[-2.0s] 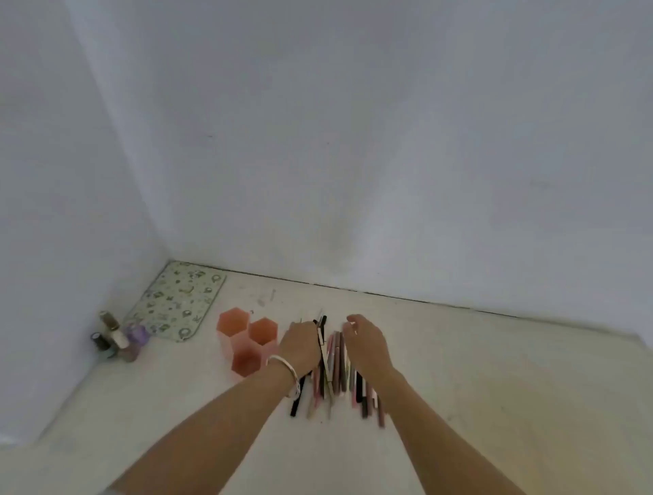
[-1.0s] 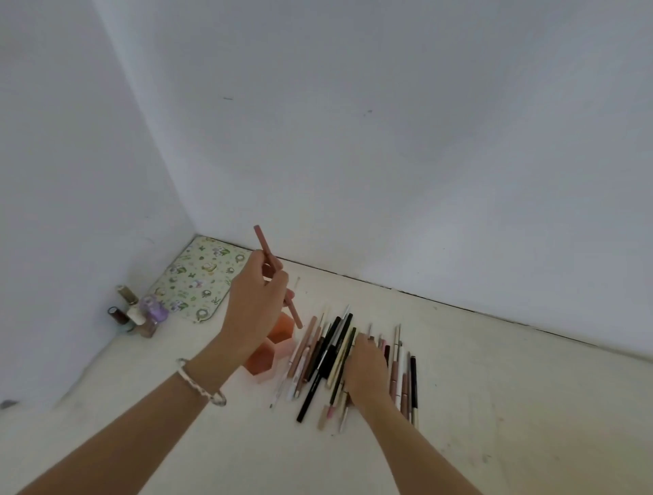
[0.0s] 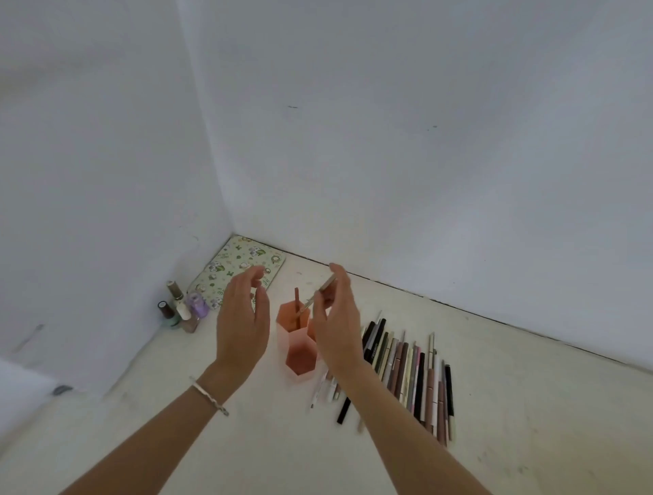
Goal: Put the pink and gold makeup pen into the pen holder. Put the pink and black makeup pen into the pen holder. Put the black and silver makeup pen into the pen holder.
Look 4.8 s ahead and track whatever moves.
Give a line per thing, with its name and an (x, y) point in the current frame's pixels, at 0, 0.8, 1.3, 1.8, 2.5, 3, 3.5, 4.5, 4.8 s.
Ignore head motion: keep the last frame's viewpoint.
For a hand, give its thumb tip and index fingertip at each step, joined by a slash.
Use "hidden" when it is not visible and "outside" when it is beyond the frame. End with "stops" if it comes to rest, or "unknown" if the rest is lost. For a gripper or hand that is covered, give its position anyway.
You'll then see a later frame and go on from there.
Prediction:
gold makeup pen: (318, 293) (311, 306) stops
pale pink makeup pen: hidden hidden (363, 303) (309, 254) hidden hidden hidden hidden hidden
black makeup pen: (360, 349) (360, 349) (360, 349) (384, 315) (303, 319) stops
black makeup pen: (378, 344) (378, 344) (378, 344) hidden hidden hidden hidden (364, 278) (326, 248)
silver and gray makeup pen: hidden hidden hidden hidden hidden hidden (380, 329) (390, 306) (393, 298)
left hand: (258, 287)/(262, 269) (352, 316)/(358, 315) (372, 272)/(375, 265) (295, 224)/(297, 206) (263, 282)/(277, 265) (367, 317)/(371, 315) (366, 327)/(368, 323) (360, 252)/(361, 244) (314, 223)/(310, 196)
right hand: (318, 293)/(326, 266) (445, 323)/(446, 299) (398, 319)/(395, 310) (408, 285)/(409, 297) (317, 313)/(313, 301) (440, 308)/(436, 294) (423, 311)/(417, 300) (386, 320)/(387, 316) (407, 279)/(415, 265)

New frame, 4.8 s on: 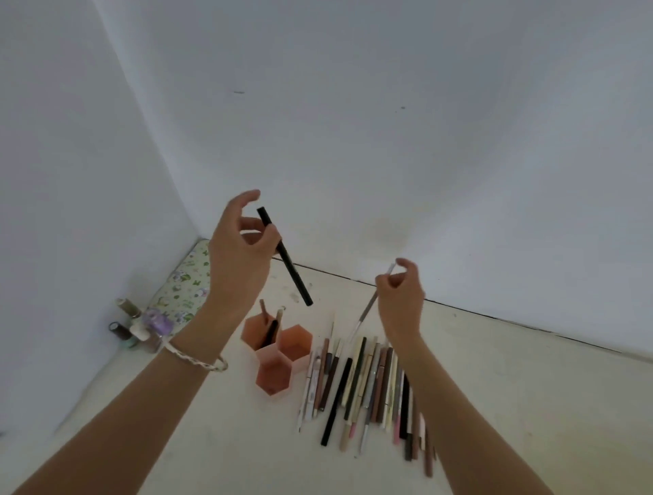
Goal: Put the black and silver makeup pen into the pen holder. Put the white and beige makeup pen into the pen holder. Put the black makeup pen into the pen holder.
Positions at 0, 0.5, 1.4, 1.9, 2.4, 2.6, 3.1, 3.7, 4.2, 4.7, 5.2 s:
black makeup pen: (285, 256) (257, 336) hidden hidden hidden hidden hidden hidden hidden hidden hidden
silver and gray makeup pen: (371, 301) (283, 315) (274, 331) (274, 331) (274, 331) (274, 331) (274, 331) hidden hidden hidden hidden
white makeup pen with dark cap: (330, 375) hidden hidden (359, 269) (309, 256) (305, 262) (242, 255) hidden hidden hidden hidden
beige makeup pen: (352, 376) (352, 376) (352, 376) (352, 376) (357, 342) (359, 328) (365, 288) (266, 326) (250, 342) (250, 342) hidden
long black makeup pen: (337, 401) (337, 401) (337, 401) (337, 401) (337, 401) (337, 401) (337, 401) (337, 401) (337, 401) (344, 377) (284, 275)
thin dark green-black makeup pen: (355, 378) (355, 378) (355, 378) (355, 378) (355, 378) (355, 378) (355, 378) (355, 378) (355, 378) (350, 367) (346, 357)
left hand: (271, 226)/(263, 196) (235, 311)/(240, 289) (334, 324)/(336, 311) (357, 252)/(351, 228) (307, 234)/(300, 207) (303, 239)/(298, 212) (238, 235)/(222, 201) (210, 304)/(224, 282) (340, 344)/(349, 334) (353, 342)/(353, 327) (275, 247)/(266, 222)
right hand: (385, 279)/(394, 264) (306, 296)/(314, 282) (431, 337)/(426, 317) (369, 337)/(371, 329) (357, 340)/(357, 330) (353, 338)/(352, 334) (374, 267)/(386, 243) (263, 330)/(262, 310) (416, 316)/(413, 299) (389, 332)/(384, 319) (360, 316)/(361, 315)

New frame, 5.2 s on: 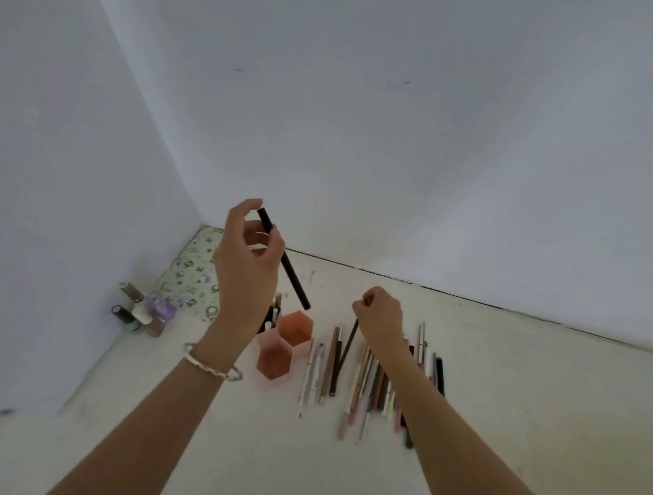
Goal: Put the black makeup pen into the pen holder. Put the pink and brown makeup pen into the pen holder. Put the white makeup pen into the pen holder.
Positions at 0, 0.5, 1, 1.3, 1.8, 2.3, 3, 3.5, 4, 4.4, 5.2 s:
long black makeup pen: (284, 258) (248, 311) (248, 311) (248, 311) (248, 311) (248, 311) (248, 311) (248, 311) (248, 311) hidden hidden
thin dark green-black makeup pen: (348, 345) (283, 269) (264, 296) (255, 309) (255, 309) (255, 309) (255, 309) (255, 309) (255, 309) hidden hidden
rose brown makeup pen: (330, 362) (330, 362) (330, 362) (335, 336) (348, 280) (225, 274) hidden hidden hidden hidden hidden
brown makeup pen with silver cap: (337, 362) (337, 362) (337, 362) (337, 362) (337, 362) (370, 284) (274, 305) (274, 305) hidden hidden hidden
slim white makeup pen: (306, 378) (306, 378) (306, 378) (306, 378) (306, 378) (306, 378) (306, 378) (313, 337) (324, 281) (216, 246) hidden
white makeup pen: (316, 374) (316, 374) (316, 374) (316, 374) (316, 374) (316, 374) hidden hidden hidden (356, 302) (258, 298)
left hand: (275, 229)/(265, 203) (227, 281)/(233, 269) (309, 307)/(319, 300) (340, 338)/(346, 328) (352, 264)/(353, 232) (225, 265)/(212, 240) (242, 314)/(252, 314) (307, 375)/(316, 362) (329, 302)/(316, 228) (236, 264)/(190, 207) (175, 257)/(181, 231)
right hand: (363, 304)/(364, 303) (327, 250)/(326, 238) (364, 293)/(356, 267) (412, 318)/(402, 299) (356, 334)/(358, 322) (386, 269)/(406, 247) (316, 299)/(314, 270) (393, 336)/(387, 313) (351, 354)/(352, 346) (364, 286)/(380, 265) (265, 294)/(265, 280)

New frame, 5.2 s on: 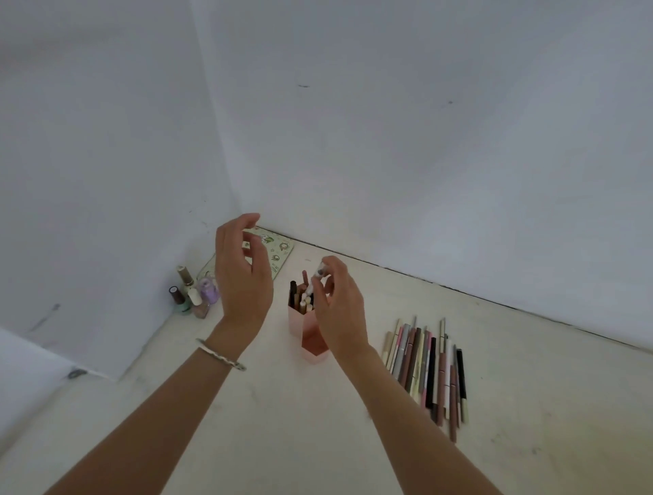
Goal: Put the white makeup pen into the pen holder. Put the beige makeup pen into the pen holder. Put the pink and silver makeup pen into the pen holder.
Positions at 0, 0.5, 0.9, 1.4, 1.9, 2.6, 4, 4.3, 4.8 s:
beige and white makeup pen: (385, 377) (385, 377) (395, 337) (409, 280) (299, 227) hidden hidden hidden hidden
slim pale gold makeup pen: (412, 350) (412, 350) (412, 350) (411, 304) (409, 254) (328, 277) hidden hidden hidden
pink and silver makeup pen: (396, 371) (396, 371) (396, 371) (396, 371) (396, 371) (396, 371) (342, 218) (295, 254) hidden
silver makeup pen: hidden hidden hidden hidden (402, 345) (402, 345) (396, 325) (391, 264) (336, 297)
left hand: (250, 239)/(256, 217) (390, 303)/(396, 291) (383, 349)/(383, 338) (400, 264)/(402, 257) (287, 219)/(273, 183) (262, 237)/(270, 220) (325, 213)/(309, 170) (293, 262)/(292, 233) (290, 251)/(299, 230)
right hand: (316, 278)/(317, 266) (430, 294)/(426, 270) (461, 328)/(451, 313) (401, 324)/(398, 316) (430, 239)/(434, 234) (334, 272)/(332, 265) (401, 304)/(402, 293) (409, 249)/(419, 235) (337, 299)/(334, 287)

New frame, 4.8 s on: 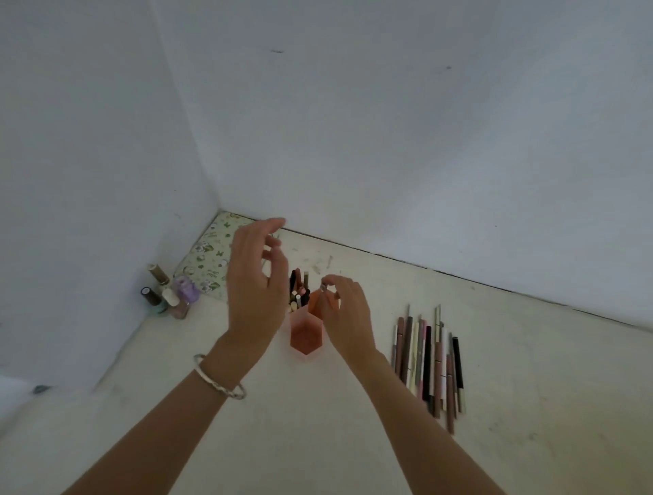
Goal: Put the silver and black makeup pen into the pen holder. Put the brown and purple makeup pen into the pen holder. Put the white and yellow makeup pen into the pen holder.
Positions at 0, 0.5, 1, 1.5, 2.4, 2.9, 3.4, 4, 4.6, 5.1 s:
slim gray and silver makeup pen: (400, 381) (400, 381) (394, 316) (345, 238) (320, 285) stops
dark brown makeup pen: (406, 349) (406, 349) (406, 349) (409, 310) (329, 293) stops
reddish brown makeup pen: (399, 347) (399, 347) (399, 347) (399, 347) (399, 347) (399, 347) (370, 244) (351, 272) (337, 293) (337, 293)
purple and clear makeup pen: hidden hidden hidden hidden hidden (409, 338) (395, 315) (373, 285) (356, 290) (345, 306)
left hand: (270, 247)/(278, 222) (394, 338)/(392, 332) (392, 288)/(387, 269) (334, 209)/(331, 186) (371, 301)/(381, 288) (363, 323)/(377, 298) (363, 248)/(364, 203) (300, 271)/(307, 252) (302, 254)/(317, 231) (393, 321)/(402, 311)
right hand: (326, 293)/(323, 280) (473, 306)/(469, 284) (424, 311)/(423, 307) (414, 291)/(416, 280) (419, 289)/(416, 267) (440, 301)/(436, 287) (414, 283)/(411, 284) (409, 264)/(410, 259) (385, 283)/(385, 279) (467, 288)/(461, 268)

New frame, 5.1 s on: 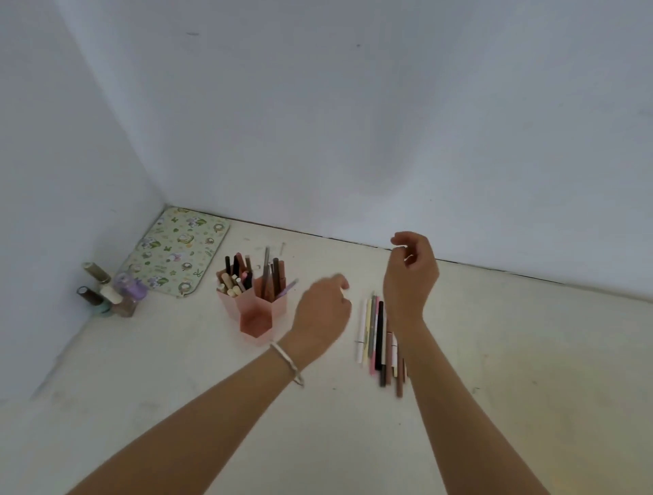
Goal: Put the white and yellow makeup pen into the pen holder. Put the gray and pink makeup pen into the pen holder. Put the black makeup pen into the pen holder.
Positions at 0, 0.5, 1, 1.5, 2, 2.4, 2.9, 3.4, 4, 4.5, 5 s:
white makeup pen: (361, 332) (345, 289) (324, 236) (262, 241) (273, 295) (273, 295) (273, 295) (273, 295) (273, 295) (273, 295) hidden
pale yellow makeup pen: (367, 331) (367, 331) (367, 331) (359, 247) (302, 260) (284, 269) (267, 278) (267, 278) (267, 278) (267, 278) hidden
gray makeup pen: (372, 327) (372, 327) (372, 327) (372, 327) (372, 327) (372, 327) (372, 327) (362, 282) (345, 211) (266, 228) (263, 276)
pink and silver makeup pen: (374, 337) (374, 337) (374, 337) (374, 337) (374, 337) (374, 337) (374, 337) (370, 342) (365, 347) (362, 235) (282, 271)
left hand: (337, 297)/(346, 286) (363, 325)/(356, 315) (327, 235)/(307, 190) (267, 241)/(255, 202) (221, 249)/(234, 222) (269, 256)/(283, 236) (357, 313)/(356, 304) (373, 299)/(364, 303) (342, 195)/(327, 158) (270, 223)/(265, 195) (234, 221)/(242, 209)
right hand: (400, 257)/(393, 239) (421, 289)/(408, 278) (365, 296)/(377, 302) (383, 227)/(379, 230) (327, 246)/(333, 232) (335, 269)/(330, 252) (426, 284)/(420, 265) (423, 297)/(414, 283) (380, 308)/(379, 299) (378, 228)/(399, 208) (288, 269)/(287, 248)

